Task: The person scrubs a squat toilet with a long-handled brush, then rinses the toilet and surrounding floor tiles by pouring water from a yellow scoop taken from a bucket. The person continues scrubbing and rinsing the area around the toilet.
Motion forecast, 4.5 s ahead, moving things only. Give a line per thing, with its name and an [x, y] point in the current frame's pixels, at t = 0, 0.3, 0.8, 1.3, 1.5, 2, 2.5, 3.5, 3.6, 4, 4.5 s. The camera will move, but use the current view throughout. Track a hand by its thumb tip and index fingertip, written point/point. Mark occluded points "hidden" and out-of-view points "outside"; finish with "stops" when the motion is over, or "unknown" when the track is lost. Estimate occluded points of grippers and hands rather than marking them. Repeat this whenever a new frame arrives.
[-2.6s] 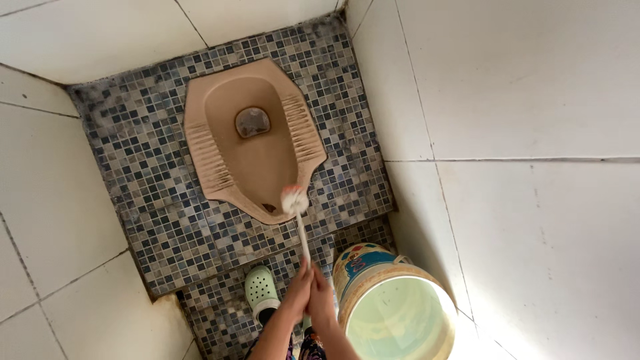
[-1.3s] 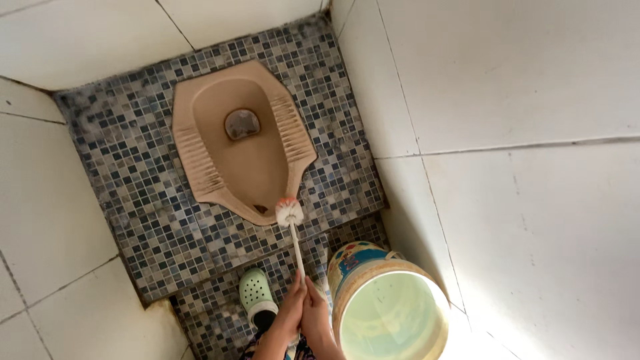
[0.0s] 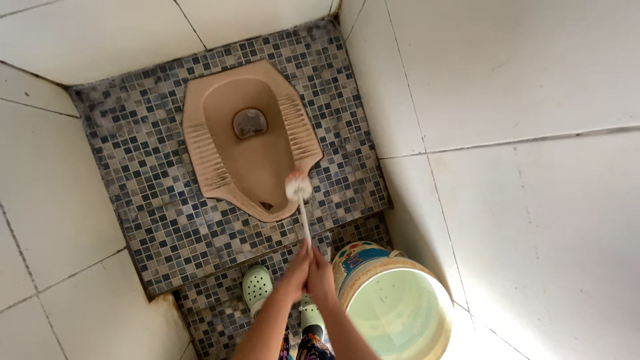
white long-handled toilet brush: [303, 213] [305, 232] [295, 239] [259, 234] [285, 227] [282, 208] [264, 189] [283, 204] [268, 181] [260, 141] [294, 220]
left hand: [305, 243]/[314, 247] [309, 268]/[307, 261] [302, 275]/[302, 265] [269, 267]/[262, 259] [267, 286]/[258, 279] [223, 224]/[225, 207] [185, 214]/[189, 190] [191, 224]/[185, 205] [197, 221]/[191, 202] [202, 224]/[196, 206] [204, 226]/[197, 209]
right hand: [310, 256]/[309, 246] [314, 279]/[314, 267] [309, 286]/[309, 275] [284, 265]/[282, 250] [310, 261]/[307, 248] [313, 240]/[310, 231] [292, 223]/[290, 207] [317, 245]/[311, 223] [298, 218]/[292, 199] [277, 163]/[276, 154] [320, 261]/[319, 238]

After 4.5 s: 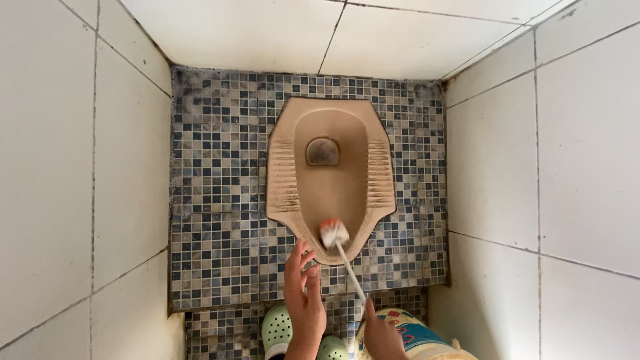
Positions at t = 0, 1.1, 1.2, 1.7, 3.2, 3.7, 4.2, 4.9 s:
white long-handled toilet brush: [348, 266] [324, 187] [330, 211] [328, 188] [338, 256] [325, 247] [332, 200] [337, 213]
left hand: [312, 265]/[302, 241] [321, 263]/[311, 238] [321, 265]/[310, 239] [326, 264]/[314, 239] [336, 282]/[343, 293] [317, 272]/[315, 267] [320, 223]/[317, 213] [322, 240]/[323, 233]
right hand: [369, 321]/[371, 294] [342, 240]/[339, 223] [347, 258]/[343, 237] [345, 224]/[342, 208] [341, 293]/[339, 279] [341, 313]/[341, 299] [332, 336]/[337, 324] [335, 249]/[315, 250]

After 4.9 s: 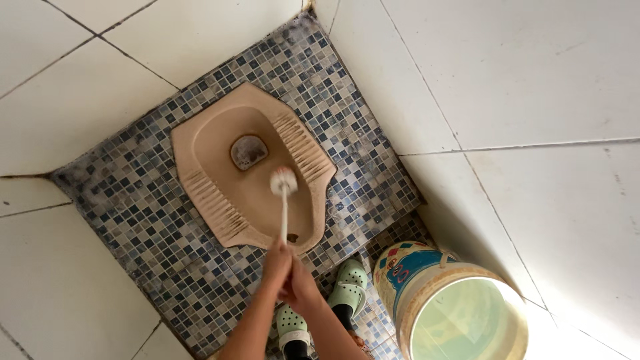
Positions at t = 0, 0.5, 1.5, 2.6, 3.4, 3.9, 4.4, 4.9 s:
white long-handled toilet brush: [284, 210] [293, 254] [299, 219] [295, 227] [268, 181] [295, 200] [301, 182] [268, 142]
left hand: [284, 245]/[284, 235] [287, 293]/[283, 278] [310, 259]/[313, 249] [279, 170]/[275, 160] [244, 159]/[239, 136] [247, 160]/[243, 136] [243, 160]/[239, 137] [242, 160]/[238, 136]
right hand: [293, 252]/[277, 263] [299, 311]/[298, 311] [314, 260]/[307, 261] [299, 264]/[304, 251] [273, 215]/[272, 212] [312, 233]/[308, 222] [340, 209]/[325, 191] [293, 152]/[295, 147]

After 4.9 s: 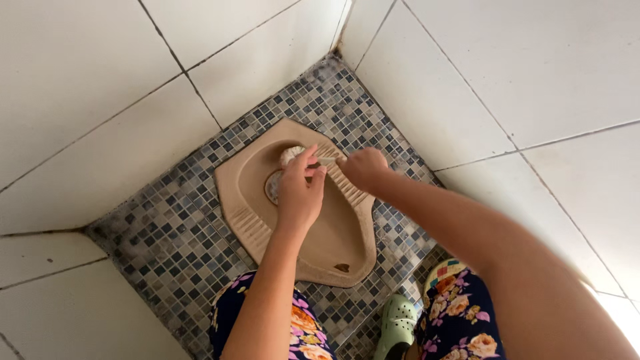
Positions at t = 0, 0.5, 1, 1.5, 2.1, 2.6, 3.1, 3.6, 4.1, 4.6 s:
white long-handled toilet brush: [320, 160] [379, 221] [354, 211] [322, 215] [356, 236] [367, 250] [310, 194] [300, 182] [316, 167] [283, 173]
left hand: [322, 166]/[314, 146] [306, 162]/[297, 142] [311, 166]/[302, 145] [323, 170]/[317, 151] [322, 169]/[314, 149] [319, 165]/[311, 145] [297, 165]/[287, 146] [255, 167]/[245, 150] [228, 171]/[219, 150] [217, 173]/[207, 152]
right hand: [346, 167]/[346, 163] [430, 242]/[405, 224] [385, 246]/[378, 226] [320, 230]/[321, 232] [376, 277]/[366, 281] [393, 300]/[383, 309] [330, 218]/[320, 226] [319, 211]/[315, 215] [335, 179]/[331, 178] [304, 181]/[299, 182]

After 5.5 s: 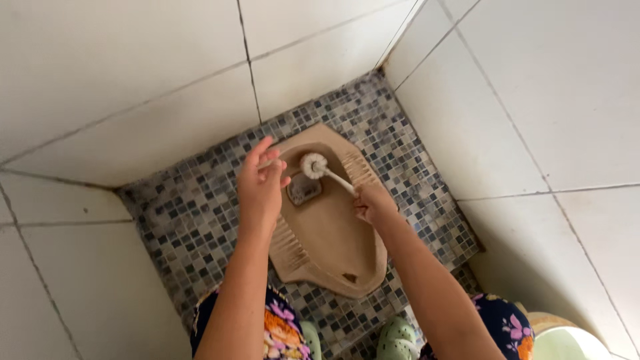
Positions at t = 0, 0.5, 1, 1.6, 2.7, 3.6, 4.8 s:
white long-handled toilet brush: [335, 178] [327, 244] [299, 213] [304, 208] [356, 281] [354, 268] [302, 208]
left hand: [276, 161]/[268, 140] [264, 166]/[257, 146] [264, 166]/[259, 146] [266, 166]/[262, 146] [273, 169]/[269, 146] [290, 167]/[286, 144] [286, 169]/[282, 146]
right hand: [354, 187]/[351, 188] [367, 271]/[359, 262] [326, 238]/[320, 229] [327, 238]/[322, 227] [401, 323]/[384, 300] [410, 319]/[384, 290] [310, 225]/[309, 220]

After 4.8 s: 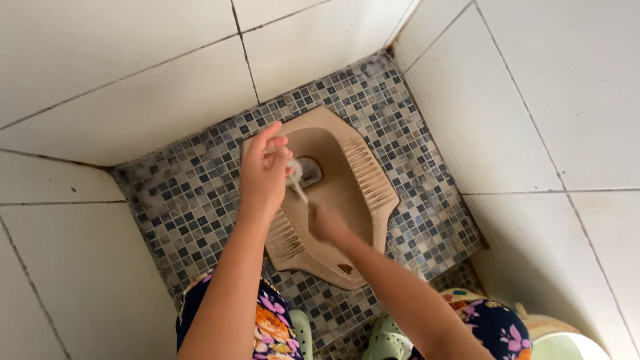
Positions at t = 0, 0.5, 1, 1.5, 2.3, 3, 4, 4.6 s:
white long-handled toilet brush: [301, 191] [311, 179] [309, 158] [305, 155] [297, 214] [304, 207] [350, 194] [341, 172]
right hand: [309, 209]/[308, 204] [315, 188]/[317, 191] [313, 159]/[317, 166] [307, 151]/[308, 158] [311, 260]/[308, 233] [321, 250]/[314, 225] [395, 234]/[376, 209] [371, 195]/[364, 182]

